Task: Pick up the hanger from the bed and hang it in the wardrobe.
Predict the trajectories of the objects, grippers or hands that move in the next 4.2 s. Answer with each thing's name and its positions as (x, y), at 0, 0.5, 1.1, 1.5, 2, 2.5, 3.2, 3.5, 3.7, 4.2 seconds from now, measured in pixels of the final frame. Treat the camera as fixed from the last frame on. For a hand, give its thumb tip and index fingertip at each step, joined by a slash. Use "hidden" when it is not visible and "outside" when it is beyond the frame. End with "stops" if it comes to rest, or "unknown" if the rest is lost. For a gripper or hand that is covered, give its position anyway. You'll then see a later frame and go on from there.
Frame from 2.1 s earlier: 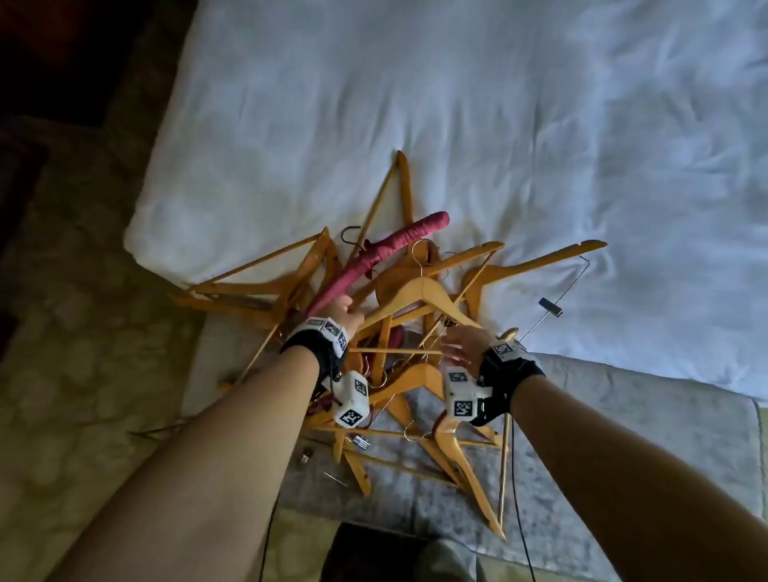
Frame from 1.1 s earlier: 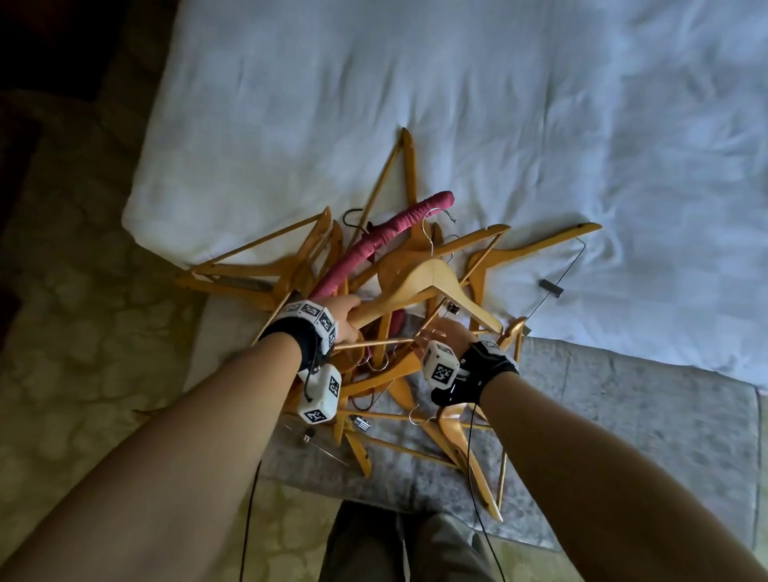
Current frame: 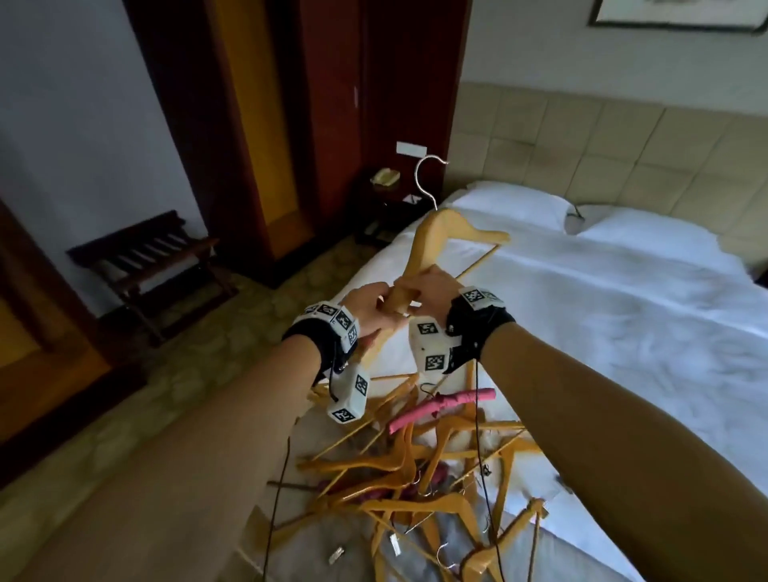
light wooden hanger: (439, 227) (315, 148) outside outside outside outside outside outside outside outside
left hand: (408, 320)/(395, 308) (275, 209)/(269, 249) outside outside outside outside outside outside outside outside
right hand: (399, 283)/(401, 268) (313, 259)/(321, 227) outside outside outside outside outside outside outside outside

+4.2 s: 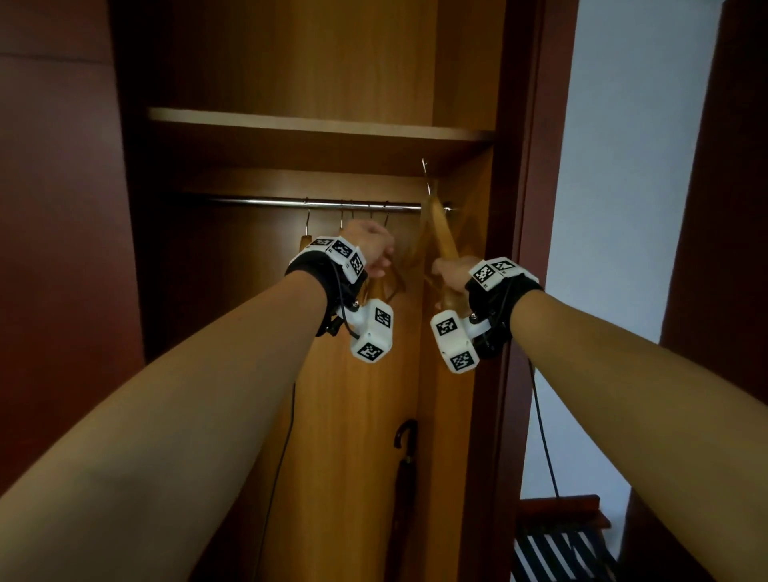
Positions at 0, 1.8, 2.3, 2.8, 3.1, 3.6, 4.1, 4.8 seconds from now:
light wooden hanger: (434, 210) (436, 250) (436, 250) (436, 250) hidden hidden hidden hidden
left hand: (393, 241)/(393, 238) (408, 261)/(412, 259) (488, 267)/(495, 266) outside unknown
right hand: (427, 267)/(442, 284) (445, 282)/(462, 286) (520, 289)/(524, 282) outside unknown

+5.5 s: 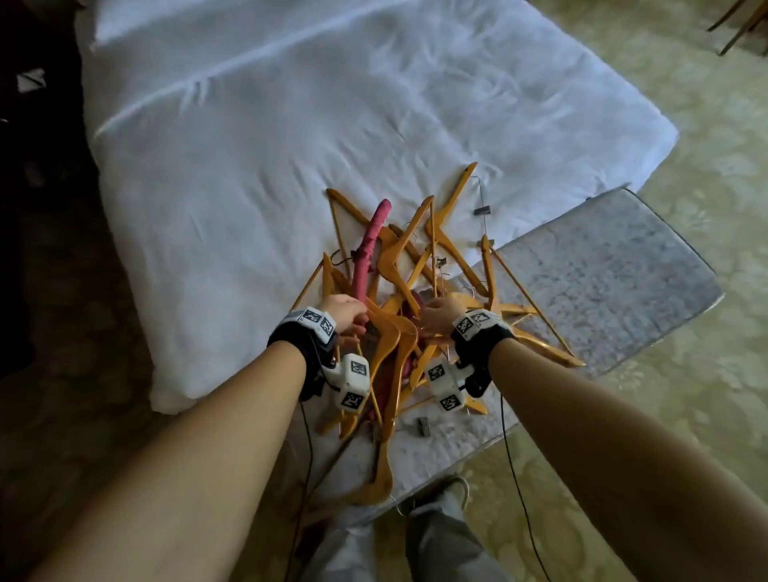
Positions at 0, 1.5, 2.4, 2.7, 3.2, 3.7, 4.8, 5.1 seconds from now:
brown wooden hanger: (404, 330) (404, 320) (398, 256) (308, 206) hidden hidden hidden hidden
left hand: (364, 309)/(367, 312) (364, 337)/(365, 343) (397, 277)/(402, 284) (385, 217)/(381, 243) unknown
right hand: (419, 316)/(415, 320) (392, 365)/(396, 360) (478, 276)/(467, 274) (445, 234)/(421, 227) outside unknown

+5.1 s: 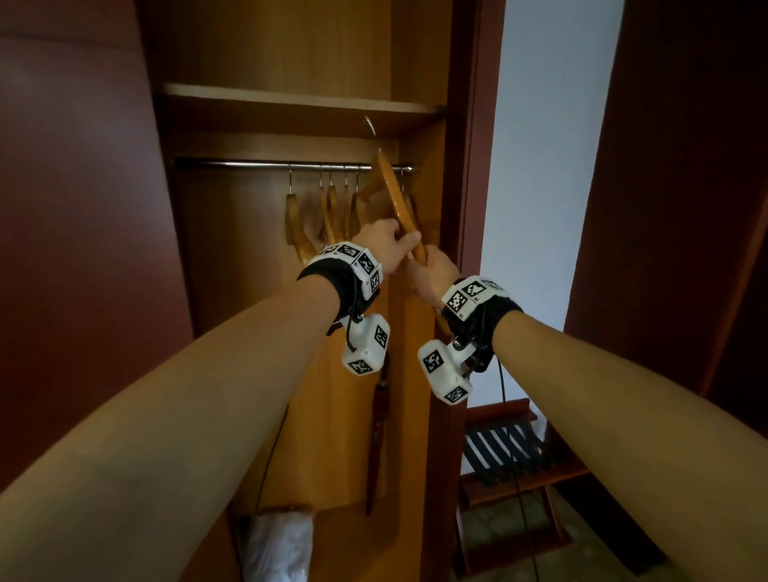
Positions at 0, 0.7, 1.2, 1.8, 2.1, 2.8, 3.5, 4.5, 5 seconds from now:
brown wooden hanger: (384, 166) (379, 174) (386, 180) (388, 190) (392, 190) (386, 194) (386, 194) hidden hidden
left hand: (419, 229)/(409, 244) (374, 220)/(372, 216) (376, 222)/(376, 212) (385, 228)/(381, 224) (391, 231)/(387, 225) (390, 213)/(394, 213) (441, 254)/(446, 255) unknown
right hand: (404, 257)/(406, 261) (386, 229)/(392, 224) (385, 215)/(387, 220) (384, 218)/(384, 226) (391, 219)/(390, 227) (397, 218)/(399, 220) (455, 254)/(454, 262) unknown

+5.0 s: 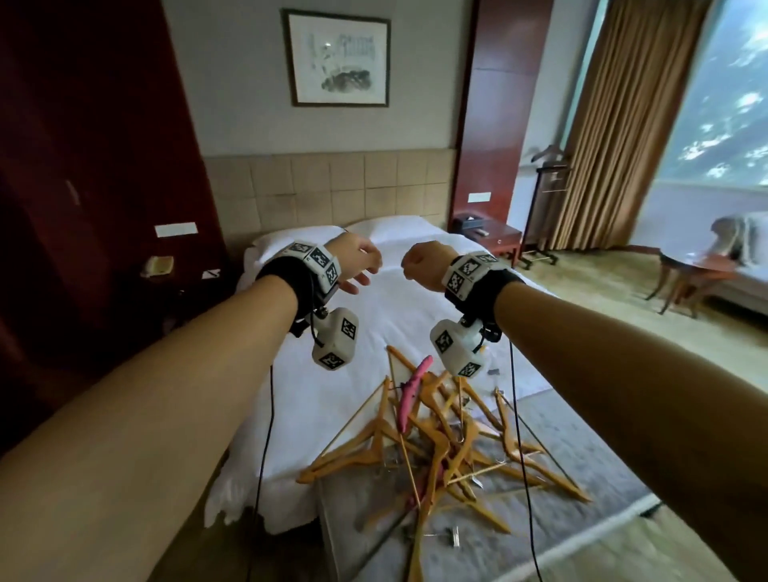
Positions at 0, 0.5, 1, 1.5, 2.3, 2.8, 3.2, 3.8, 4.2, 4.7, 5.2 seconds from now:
brown wooden hanger: (512, 448) (512, 448) (512, 448) (512, 448) (512, 448) (514, 447) (516, 428) (488, 347) (418, 309) (239, 293) outside
left hand: (380, 258)/(383, 263) (423, 283)/(425, 286) (461, 320)/(460, 323) (501, 352)/(503, 353) (500, 418)/(492, 429) (502, 440)/(504, 436) (511, 412)/(513, 409) (479, 336)/(480, 335) (413, 319)/(417, 308) (277, 303)/(268, 304) outside
right hand: (409, 268)/(407, 271) (450, 293)/(448, 294) (498, 333)/(495, 336) (540, 385)/(538, 392) (533, 437)/(530, 444) (526, 451)/(523, 458) (528, 446)/(523, 441) (496, 367)/(491, 361) (424, 330)/(421, 325) (259, 337)/(266, 341) (1, 385)/(0, 376)

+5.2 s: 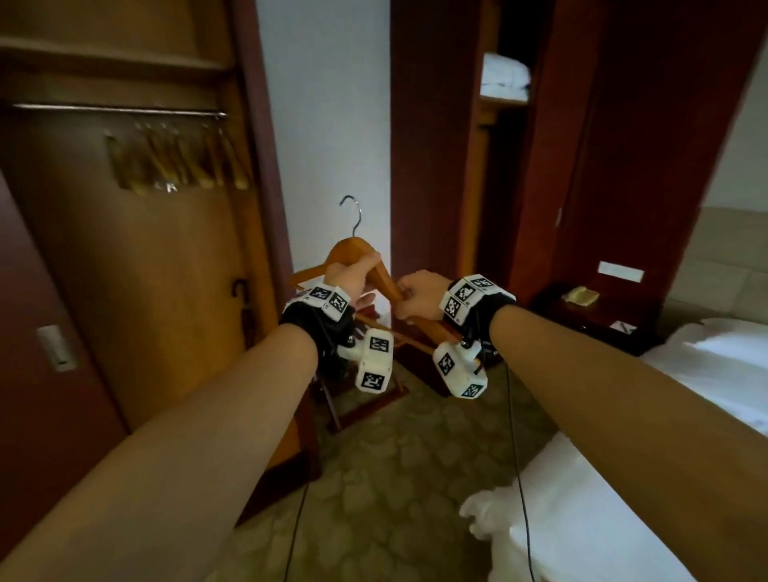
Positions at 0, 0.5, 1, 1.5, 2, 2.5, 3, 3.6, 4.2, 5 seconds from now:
brown wooden hanger: (354, 253) (231, 197) (171, 166) (182, 113) (193, 113) (195, 121) (190, 132) (182, 135) stops
left hand: (380, 255)/(376, 268) (267, 199)/(269, 213) (214, 184)/(215, 189) (187, 156)/(191, 156) (185, 144)/(189, 145) (191, 152)/(189, 147) (197, 163)/(196, 151) (193, 163)/(196, 159) (194, 162)/(198, 162) (282, 207)/(284, 207)
right hand: (396, 317)/(400, 312) (319, 251)/(323, 252) (240, 211)/(245, 212) (212, 165)/(220, 168) (214, 150)/(218, 160) (213, 150)/(217, 153) (207, 156)/(211, 160) (202, 161)/(211, 162) (210, 166)/(216, 172) (294, 213)/(297, 215)

